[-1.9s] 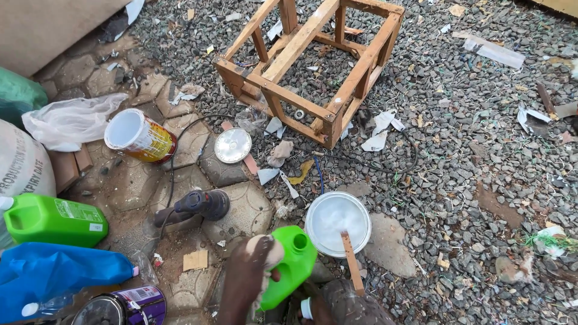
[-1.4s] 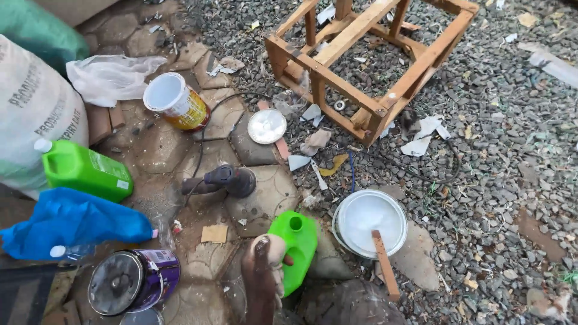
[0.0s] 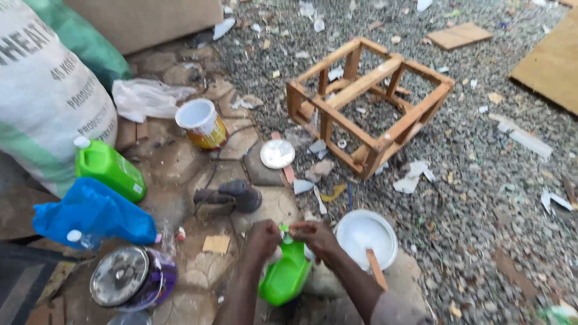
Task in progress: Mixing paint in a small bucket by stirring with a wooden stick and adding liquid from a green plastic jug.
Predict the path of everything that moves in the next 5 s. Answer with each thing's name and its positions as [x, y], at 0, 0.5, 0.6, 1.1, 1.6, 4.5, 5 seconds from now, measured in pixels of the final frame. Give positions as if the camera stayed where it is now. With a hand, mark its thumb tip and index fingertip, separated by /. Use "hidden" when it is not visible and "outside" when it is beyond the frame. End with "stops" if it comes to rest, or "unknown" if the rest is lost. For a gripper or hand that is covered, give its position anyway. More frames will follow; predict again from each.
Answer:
green plastic jug: [285, 271] [277, 254] [288, 260] [284, 265] [277, 265] [250, 233] [250, 233]
white jug cap: [310, 253] hidden hidden hidden [288, 231] [227, 211] [227, 211]
wooden stirring stick: [376, 268] [376, 268] [376, 268] [376, 268] [376, 268] [361, 195] [367, 201]
small off-white rag: [274, 255] [256, 247] [265, 256] [272, 285] hidden hidden hidden
left hand: [278, 230]/[279, 230] [257, 230]/[258, 234] [260, 230]/[259, 234] [282, 260]/[268, 252] [259, 263]/[254, 256] [356, 198]/[348, 199] [359, 211]/[355, 212]
right hand: [290, 231]/[293, 224] [286, 223]/[291, 222] [286, 206]/[292, 206] [279, 242]/[272, 223] [271, 232]/[306, 233] unknown

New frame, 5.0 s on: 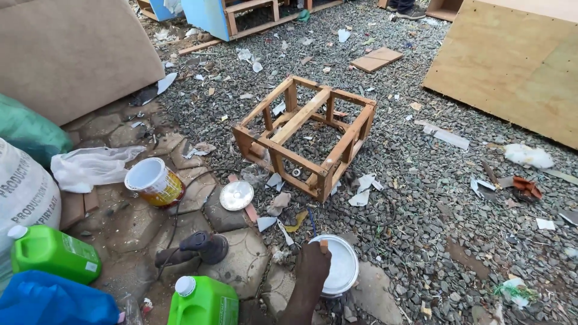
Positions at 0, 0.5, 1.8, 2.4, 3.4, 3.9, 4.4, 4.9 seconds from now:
wooden stirring stick: [323, 246] [327, 259] [326, 260] [326, 262] [323, 257] [326, 259] [329, 274] [324, 266]
left hand: [325, 253]/[322, 254] [335, 262]/[328, 264] [332, 267]/[328, 268] [335, 266]/[332, 266] [325, 257]/[321, 255] [328, 266]/[322, 263] [338, 276]/[337, 274] [330, 267]/[330, 263]

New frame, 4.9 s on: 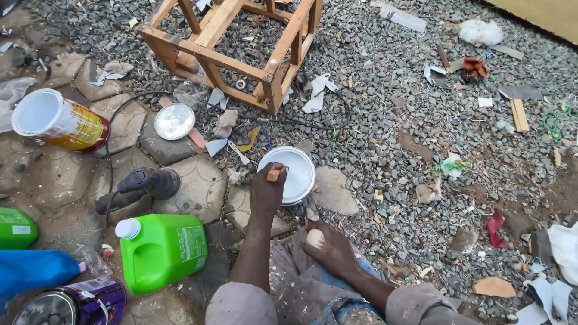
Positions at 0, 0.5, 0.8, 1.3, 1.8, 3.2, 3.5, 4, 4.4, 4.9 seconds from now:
wooden stirring stick: [274, 175] [275, 172] [286, 180] [270, 173] [278, 176] [283, 159] [284, 169] [271, 166] stops
left hand: [284, 173]/[284, 169] [280, 172]/[276, 169] [293, 175]/[292, 171] [275, 172]/[274, 178] [287, 180]/[285, 180] [280, 164]/[281, 163] [295, 171]/[295, 169] [282, 166]/[279, 159] [278, 161]/[273, 157] [275, 158]/[274, 165]

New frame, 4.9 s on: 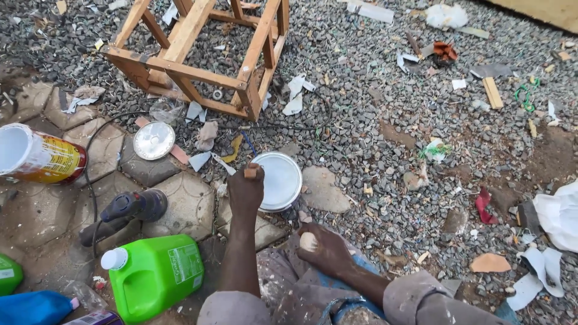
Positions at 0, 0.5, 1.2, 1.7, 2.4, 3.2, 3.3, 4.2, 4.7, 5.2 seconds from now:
wooden stirring stick: [251, 172] [252, 183] [252, 181] [247, 184] [248, 184] [240, 175] [249, 179] [241, 184] [248, 185] [247, 186]
left hand: [256, 167]/[257, 174] [257, 179]/[259, 180] [258, 178]/[261, 177] [249, 182]/[254, 190] [252, 180]/[252, 190] [247, 174]/[244, 187] [256, 179]/[261, 176] [243, 178]/[248, 191] [252, 179]/[255, 180] [251, 181]/[256, 184]

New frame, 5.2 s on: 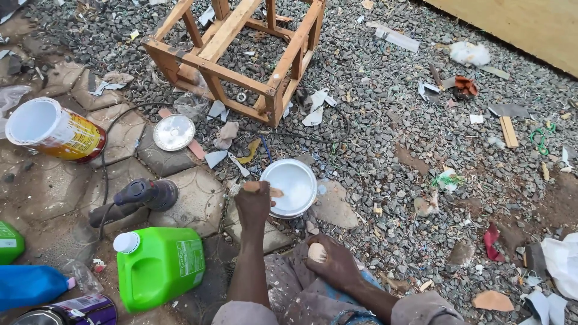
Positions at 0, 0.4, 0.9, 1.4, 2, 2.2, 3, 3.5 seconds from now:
wooden stirring stick: [261, 190] [261, 186] [258, 178] [268, 183] [268, 157] [285, 166] [254, 198] [274, 183]
left hand: [265, 185]/[269, 189] [266, 181]/[269, 191] [272, 183]/[275, 189] [275, 182]/[278, 183] [279, 158]/[271, 167] [286, 177]/[291, 164] [250, 193]/[263, 198] [283, 188]/[275, 176]

